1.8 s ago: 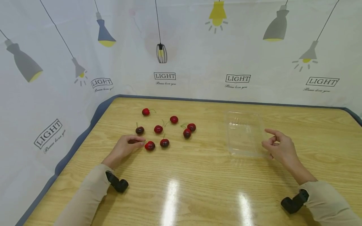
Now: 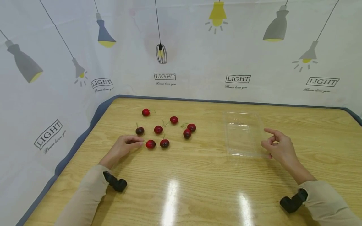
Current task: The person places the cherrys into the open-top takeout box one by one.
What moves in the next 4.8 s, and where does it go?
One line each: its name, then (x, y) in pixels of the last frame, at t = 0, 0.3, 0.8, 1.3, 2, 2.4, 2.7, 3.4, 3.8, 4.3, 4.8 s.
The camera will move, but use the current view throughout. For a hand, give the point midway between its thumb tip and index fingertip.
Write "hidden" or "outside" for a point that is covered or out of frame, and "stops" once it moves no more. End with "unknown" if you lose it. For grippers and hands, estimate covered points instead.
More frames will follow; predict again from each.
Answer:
red cherry with stem: (150, 144) (150, 144) (150, 145) (150, 145) (150, 145) (150, 145) (149, 144) (149, 142) (151, 140) (160, 137) (168, 134)
left hand: (146, 140) (146, 140) (145, 141) (145, 140) (145, 140) (145, 140) (144, 140) (144, 138) (146, 135) (155, 131) (164, 127)

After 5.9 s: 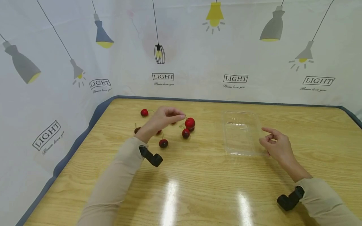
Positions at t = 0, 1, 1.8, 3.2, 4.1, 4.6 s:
red cherry with stem: (190, 123) (211, 110) (228, 113) (234, 117) (243, 127) (248, 128)
left hand: (184, 117) (205, 104) (224, 107) (235, 111) (244, 121) (248, 123)

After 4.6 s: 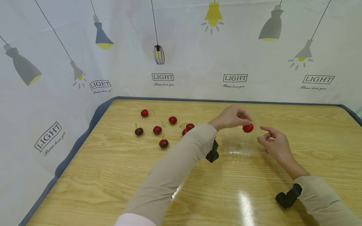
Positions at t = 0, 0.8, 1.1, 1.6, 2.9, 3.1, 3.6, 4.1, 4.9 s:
red cherry with stem: (248, 127) (247, 134) (248, 136) (248, 138) (249, 144) stops
left hand: (248, 122) (246, 127) (246, 129) (247, 130) (248, 131) (248, 130) (244, 127) (241, 130) (239, 130)

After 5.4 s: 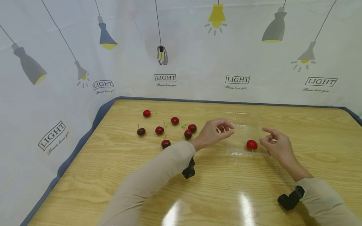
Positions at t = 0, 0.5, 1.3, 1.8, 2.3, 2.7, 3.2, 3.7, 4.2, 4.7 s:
left hand: (231, 130) (216, 129) (194, 122) (187, 120) (186, 123) (186, 126) (187, 128) (188, 130) stops

